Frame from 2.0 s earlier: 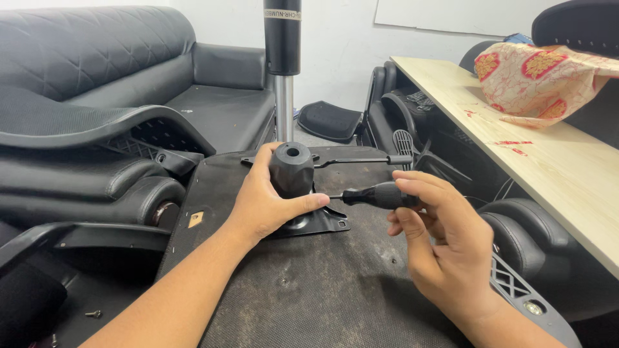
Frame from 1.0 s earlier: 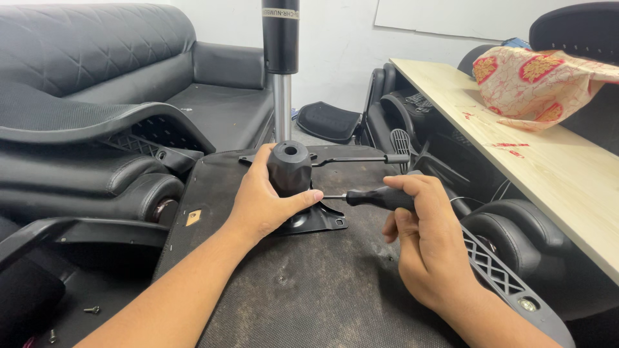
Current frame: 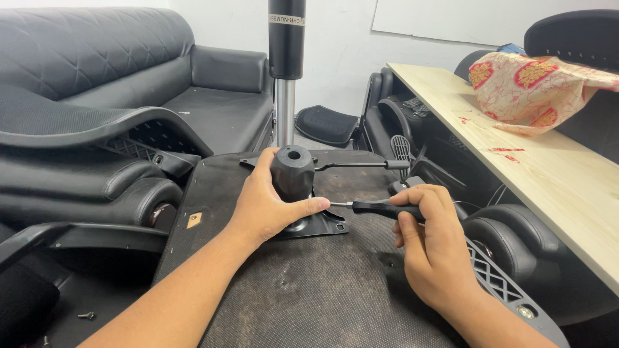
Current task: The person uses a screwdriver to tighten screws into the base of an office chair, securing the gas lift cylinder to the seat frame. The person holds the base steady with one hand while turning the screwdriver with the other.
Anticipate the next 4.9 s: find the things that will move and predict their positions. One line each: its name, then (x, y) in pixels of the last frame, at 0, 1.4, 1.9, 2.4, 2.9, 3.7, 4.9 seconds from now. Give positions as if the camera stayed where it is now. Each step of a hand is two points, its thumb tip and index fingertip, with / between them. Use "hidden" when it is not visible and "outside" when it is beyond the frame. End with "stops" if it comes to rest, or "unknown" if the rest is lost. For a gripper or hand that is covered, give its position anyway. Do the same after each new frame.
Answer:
left hand: (328, 206)/(291, 153) (321, 198)/(294, 156) (318, 196)/(292, 157) (318, 197)/(295, 158) (313, 178)/(299, 159) stops
right hand: (402, 214)/(395, 202) (405, 215)/(399, 210) (402, 204)/(389, 208) (405, 204)/(396, 210) (408, 204)/(394, 209) (415, 201)/(413, 201) (414, 202)/(410, 187)

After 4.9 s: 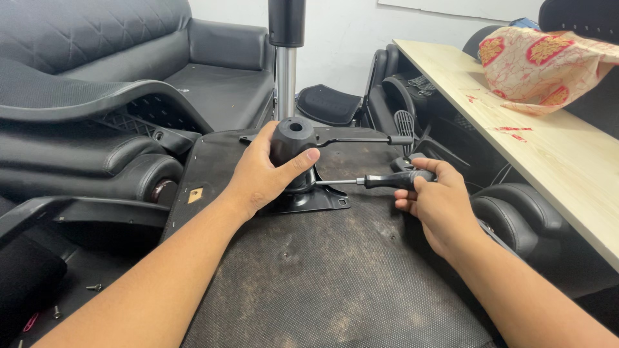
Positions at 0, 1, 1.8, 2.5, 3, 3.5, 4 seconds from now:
black-handled screwdriver: (381, 181) (376, 163) (369, 169) (356, 179) stops
chair tilt mechanism with gas lift cylinder: (294, 143) (295, 145) (281, 148) (263, 143) stops
left hand: (318, 154)/(300, 132) (321, 164)/(301, 130) (311, 167)/(288, 139) (291, 144)/(271, 136) (297, 144)/(275, 137) (295, 139)/(275, 139) (296, 138)/(274, 140)
right hand: (417, 179)/(413, 164) (409, 132)/(399, 146) (398, 144)/(399, 163) (382, 154)/(395, 176) (382, 169)/(384, 161) (383, 169)/(375, 175) (383, 172)/(380, 164)

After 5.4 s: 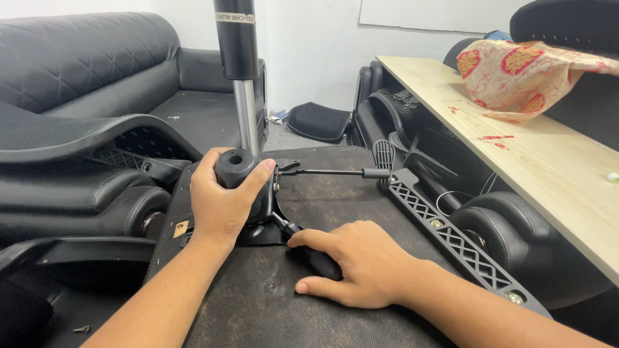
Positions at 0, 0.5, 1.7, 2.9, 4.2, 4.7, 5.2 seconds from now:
black-handled screwdriver: (309, 253) (310, 253) (313, 252) (316, 250) (315, 248) (337, 245) (334, 200)
left hand: (270, 164)/(248, 166) (272, 168)/(248, 165) (271, 157)/(250, 150) (273, 175)/(232, 141) (271, 177)/(242, 158) (277, 178)/(251, 157) (276, 183)/(233, 145)
right hand: (301, 291)/(294, 246) (297, 293)/(293, 249) (303, 287)/(294, 247) (304, 283)/(297, 244) (307, 276)/(295, 244) (343, 271)/(326, 245) (356, 207)/(362, 183)

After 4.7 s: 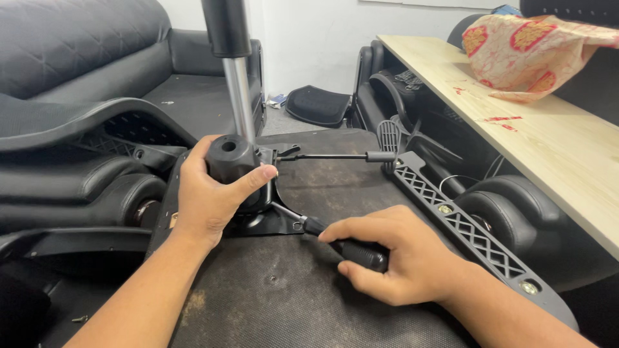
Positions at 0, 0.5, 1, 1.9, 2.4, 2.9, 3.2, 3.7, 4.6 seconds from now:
black-handled screwdriver: (339, 242) (335, 193) (339, 187) (351, 190) (351, 194) (348, 197) (348, 193) (346, 194) (345, 198)
chair tilt mechanism with gas lift cylinder: (234, 159) (231, 160) (238, 158) (252, 158) stops
left hand: (274, 171)/(246, 149) (273, 177)/(226, 137) (282, 180)/(224, 129) (292, 184)/(247, 135) (289, 185)/(248, 141) stops
right hand: (346, 269)/(327, 242) (359, 201)/(365, 175) (372, 180)/(367, 176) (383, 179)/(382, 164) (375, 192)/(374, 183) (370, 186)/(371, 189) (368, 199)/(368, 183) (370, 197)/(365, 181) (371, 186)/(365, 186)

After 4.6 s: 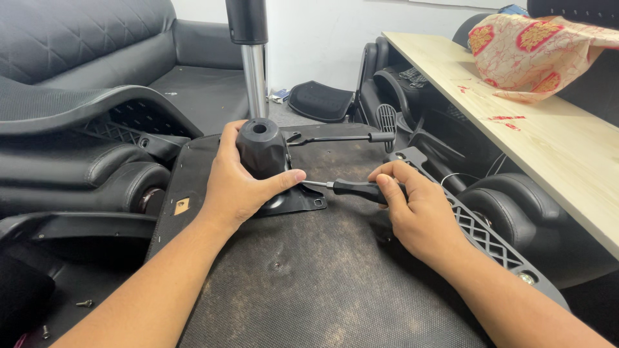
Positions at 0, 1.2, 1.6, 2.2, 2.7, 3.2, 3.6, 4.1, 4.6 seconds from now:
black-handled screwdriver: (353, 189) (354, 193) (346, 200) (333, 211) (331, 210) stops
right hand: (380, 178)/(374, 179) (370, 207)/(370, 182) (364, 202)/(362, 193) (337, 242)/(348, 199) (336, 242)/(347, 200) (334, 235)/(348, 204) (329, 232)/(342, 205) (328, 233)/(336, 204) (329, 234)/(341, 207)

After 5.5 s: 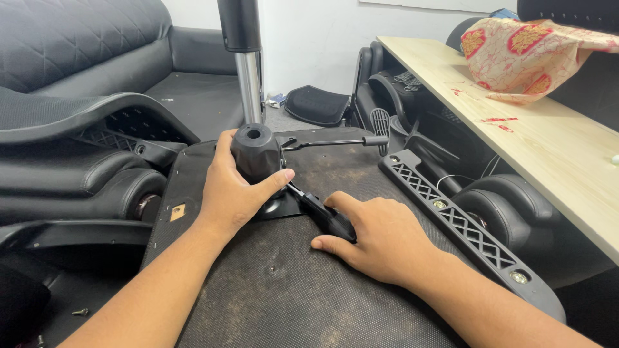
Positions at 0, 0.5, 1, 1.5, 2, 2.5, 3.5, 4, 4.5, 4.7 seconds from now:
right hand: (315, 243)/(333, 212) (331, 234)/(330, 205) (332, 241)/(322, 207) (334, 225)/(337, 214) (330, 229)/(337, 212) (329, 232)/(336, 213) (328, 229)/(331, 214) (322, 226)/(324, 207) (324, 234)/(323, 202) (320, 227)/(328, 212)

